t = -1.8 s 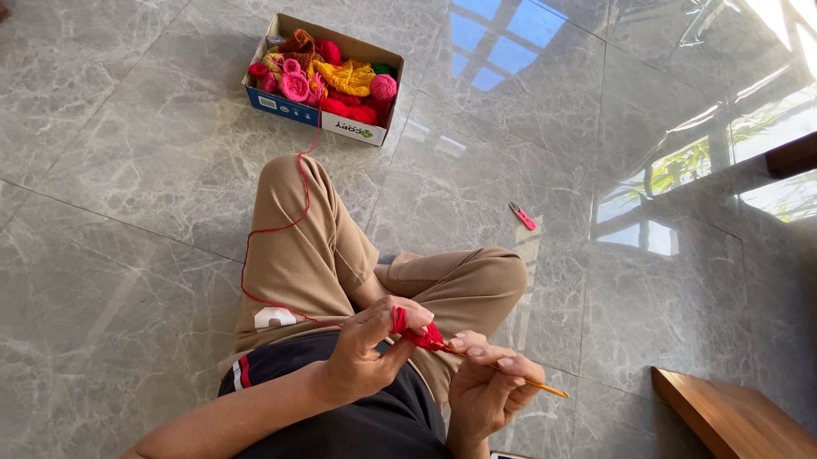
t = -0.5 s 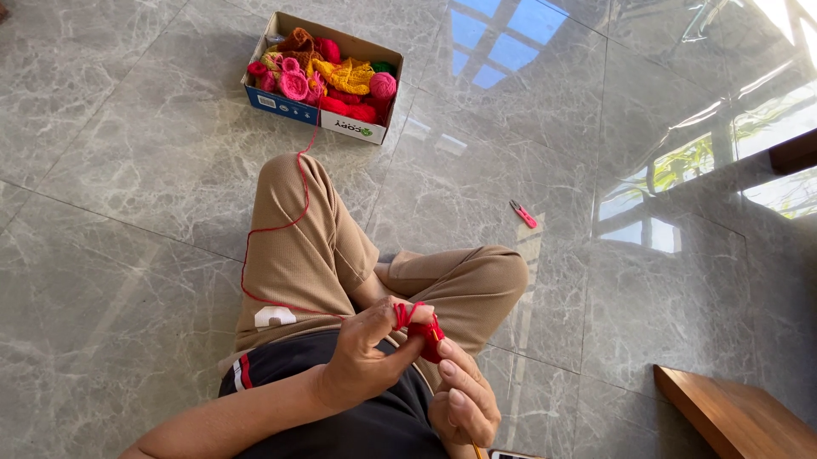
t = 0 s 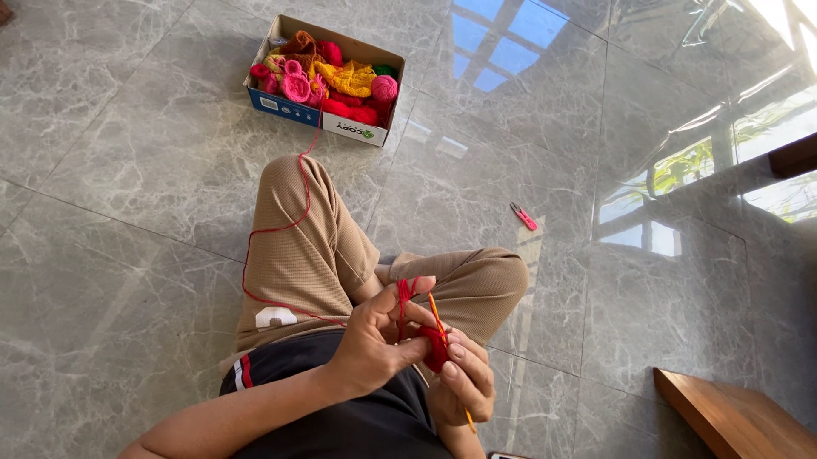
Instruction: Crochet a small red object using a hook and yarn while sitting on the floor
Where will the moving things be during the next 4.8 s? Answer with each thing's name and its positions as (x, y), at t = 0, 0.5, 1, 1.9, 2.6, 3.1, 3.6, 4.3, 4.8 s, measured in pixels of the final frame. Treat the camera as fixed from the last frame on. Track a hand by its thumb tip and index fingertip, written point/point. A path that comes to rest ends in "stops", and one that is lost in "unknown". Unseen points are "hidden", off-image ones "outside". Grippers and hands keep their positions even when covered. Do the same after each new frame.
orange crochet hook: (452, 362) (487, 379) (463, 357) hidden (485, 353) (456, 358) (480, 379) (473, 369) (474, 376)
small red crochet piece: (431, 348) (419, 337) (426, 346) hidden (436, 350) (430, 351) (419, 353) (431, 359) (416, 350)
left hand: (427, 350)/(430, 284) (416, 338)/(433, 294) (421, 351)/(433, 307) (416, 450)/(434, 437) (416, 371)/(427, 254) (439, 360)/(427, 264) (422, 356)/(437, 279) (437, 363)/(443, 282) (420, 346)/(441, 308)
right hand: (445, 373)/(448, 372) (496, 397)/(493, 381) (471, 365)/(461, 357) (613, 450)/outside (506, 367)/(488, 350) (448, 363)/(450, 360) (487, 393)/(487, 382) (473, 377)/(479, 369) (478, 390)/(477, 380)

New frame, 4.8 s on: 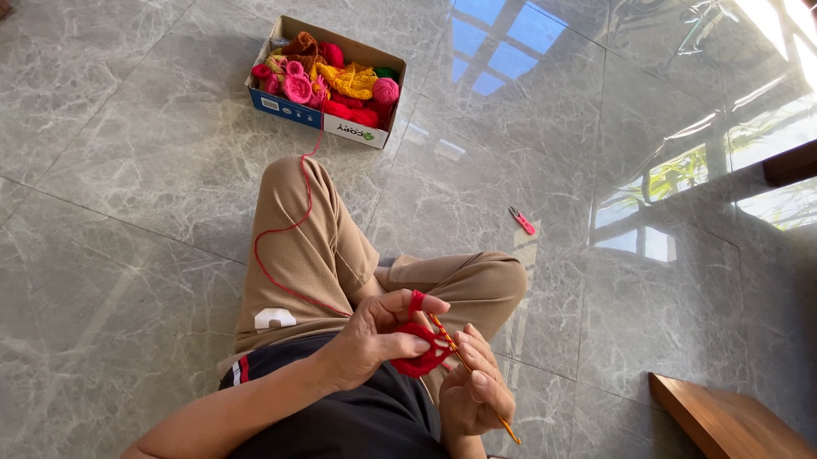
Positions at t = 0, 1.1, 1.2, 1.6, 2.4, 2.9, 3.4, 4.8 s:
orange crochet hook: (474, 377) (473, 348) (471, 343) (477, 327) (459, 316) (462, 339) (490, 355) (466, 373)
small red crochet piece: (416, 351) (418, 342) (418, 334) (424, 337) (421, 332) (421, 354) (483, 379) (425, 349)
left hand: (421, 348)/(442, 310) (428, 349)/(438, 308) (427, 345)/(437, 301) (428, 362)/(437, 296) (385, 305)/(390, 295) (389, 316)/(402, 270) (406, 319)/(421, 330) (432, 353)/(424, 273)
right hand: (477, 392)/(477, 382) (491, 362)/(484, 349) (489, 360)/(479, 342) (496, 335)/(490, 325) (478, 319)/(468, 312) (482, 331)/(476, 326) (511, 341)/(508, 338) (458, 372)/(457, 374)

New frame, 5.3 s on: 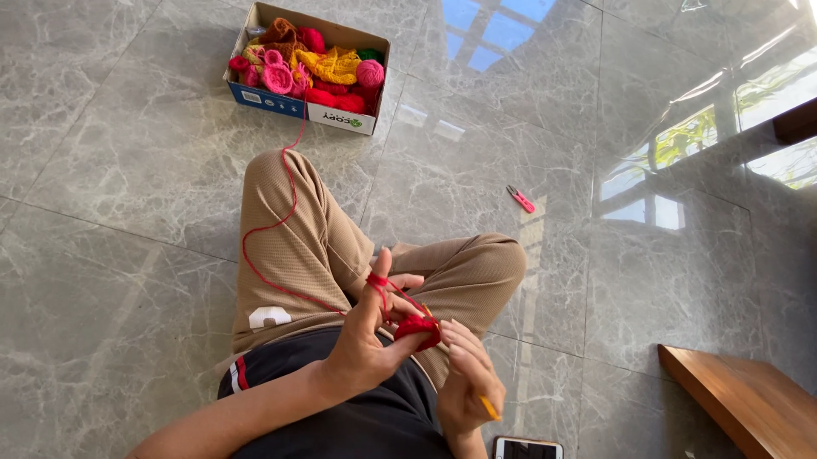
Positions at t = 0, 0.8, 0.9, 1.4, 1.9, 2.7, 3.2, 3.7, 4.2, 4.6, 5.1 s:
orange crochet hook: (460, 361) (468, 326) (471, 324) (459, 321) (462, 332) (489, 354) (490, 375) (456, 392) (453, 367) (476, 395) (483, 373)
small red crochet piece: (417, 334) (441, 336) (439, 337) (424, 329) (414, 333) (413, 340) (418, 348) (422, 346) (420, 356) (410, 349) (423, 342)
left hand: (431, 341)/(386, 254) (426, 356)/(420, 262) (424, 353)/(420, 261) (408, 322)/(416, 270) (415, 343)/(417, 266) (414, 352)/(420, 280) (424, 357)/(425, 316) (430, 350)/(421, 289) (424, 360)/(408, 251) (416, 354)/(415, 251) (430, 347)/(435, 277)
right hand: (452, 355)/(450, 351) (481, 342)/(477, 327) (488, 340)/(481, 324) (479, 329)/(468, 316) (484, 332)/(471, 325) (508, 362)/(491, 348) (510, 391)/(497, 372) (454, 411)/(455, 401) (454, 384)/(457, 380) (482, 409)/(483, 402) (496, 386)/(496, 377)

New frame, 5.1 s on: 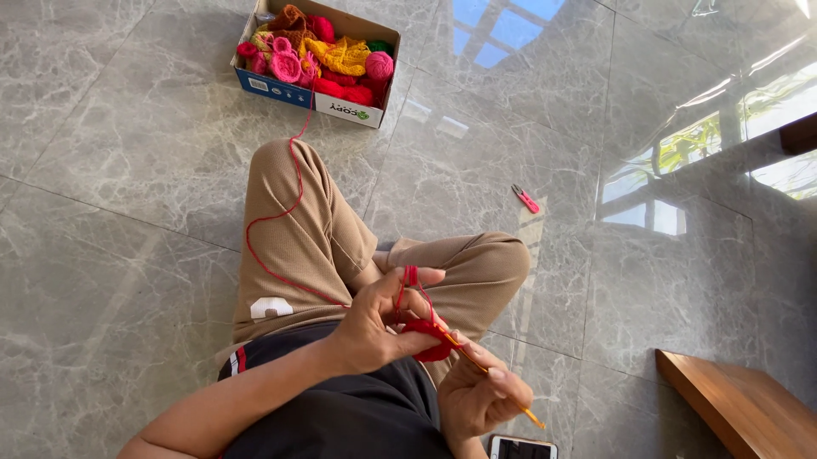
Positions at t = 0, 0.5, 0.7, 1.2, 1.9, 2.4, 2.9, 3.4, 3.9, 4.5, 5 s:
orange crochet hook: (486, 374) (471, 359) (470, 352) (477, 363) (485, 360) (460, 337) (478, 360) (467, 333) (494, 341) (483, 342) (479, 353)
small red crochet piece: (428, 340) (437, 350) (438, 353) (422, 336) (423, 336) (431, 336) (399, 316) (429, 341) (453, 362) (466, 373) (460, 381)
left hand: (434, 346)/(441, 275) (440, 355)/(438, 265) (448, 349)/(445, 268) (427, 333)/(432, 245) (431, 337)/(446, 271) (440, 337)/(437, 257) (405, 316)/(434, 268) (438, 343)/(439, 260) (401, 284)/(389, 274) (414, 301)/(417, 254) (407, 279)/(411, 245)
right hand: (498, 387)/(499, 378) (478, 370)/(474, 361) (468, 354)/(467, 347) (485, 376)/(484, 366) (495, 370)/(493, 363) (455, 336)/(453, 335) (487, 372)/(481, 364) (479, 347)/(473, 338) (513, 344)/(505, 335) (504, 341)/(494, 335) (502, 352)/(490, 347)

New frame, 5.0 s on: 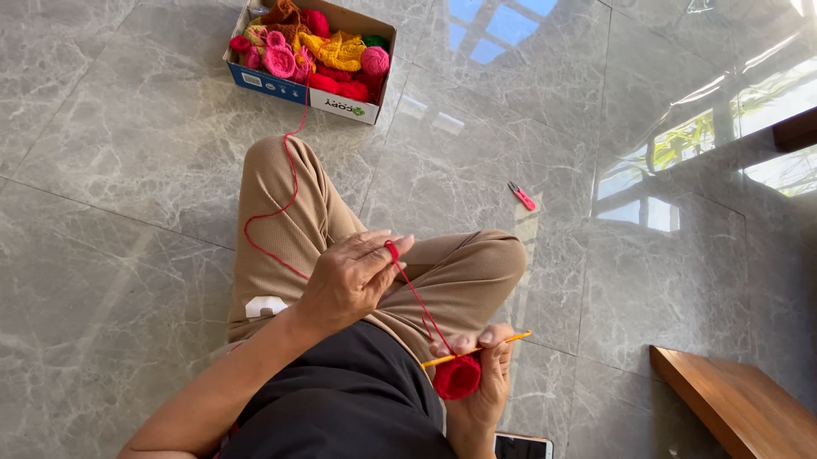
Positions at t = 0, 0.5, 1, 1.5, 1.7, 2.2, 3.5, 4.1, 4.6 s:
orange crochet hook: (476, 349) (481, 351) (480, 346) (505, 356) (501, 364) (479, 393) (455, 371) (496, 377) (476, 352)
small red crochet piece: (457, 377) (446, 349) (433, 347) (421, 334) (417, 336) (420, 337) (436, 355) (409, 333) (438, 347)
left hand: (404, 275)/(409, 242) (438, 365)/(419, 238) (438, 352)/(442, 266) (432, 346)/(445, 295) (426, 345)/(442, 300) (428, 339)/(429, 305) (439, 364)/(440, 278) (413, 338)/(427, 317) (429, 352)/(423, 252)
right hand: (500, 349)/(488, 344) (488, 363)/(486, 352) (491, 357)/(487, 351) (521, 371)/(510, 351) (513, 376)/(501, 357) (480, 402)/(479, 388) (443, 375)/(454, 382) (512, 393)/(503, 374) (491, 364)/(483, 353)

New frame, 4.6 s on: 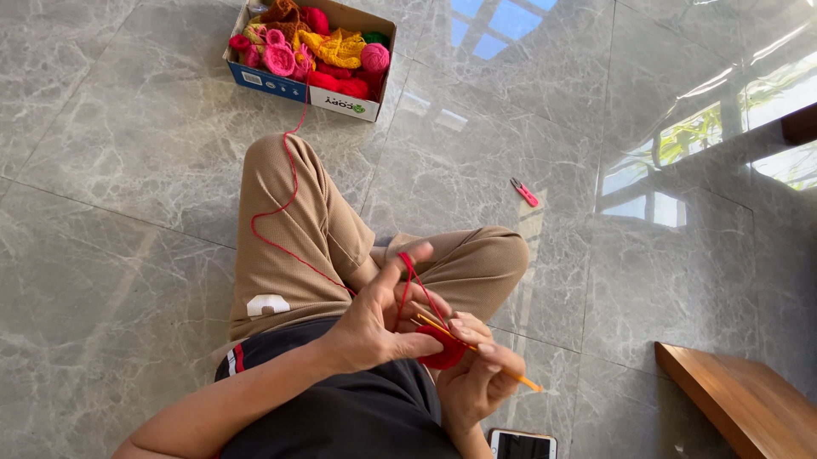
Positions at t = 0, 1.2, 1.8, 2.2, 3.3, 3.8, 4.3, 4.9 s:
orange crochet hook: (477, 352) (467, 355) (461, 348) (486, 355) (463, 355) (488, 362) (474, 329) (477, 297)
small red crochet piece: (439, 347) (428, 348) (428, 351) (418, 346) (421, 345) (388, 318) (432, 342) (459, 322)
left hand: (430, 352)/(424, 251) (438, 350)/(402, 237) (436, 355)/(405, 239) (425, 353)/(425, 244) (426, 346)/(427, 255) (395, 320)/(430, 276) (430, 348)/(443, 280) (371, 312)/(392, 273)
right hand: (493, 364)/(485, 353) (473, 358)/(469, 356) (459, 360)/(462, 356) (503, 370)/(494, 353) (460, 369)/(469, 368) (510, 377)/(500, 361) (496, 339)/(480, 323) (497, 292)/(486, 287)

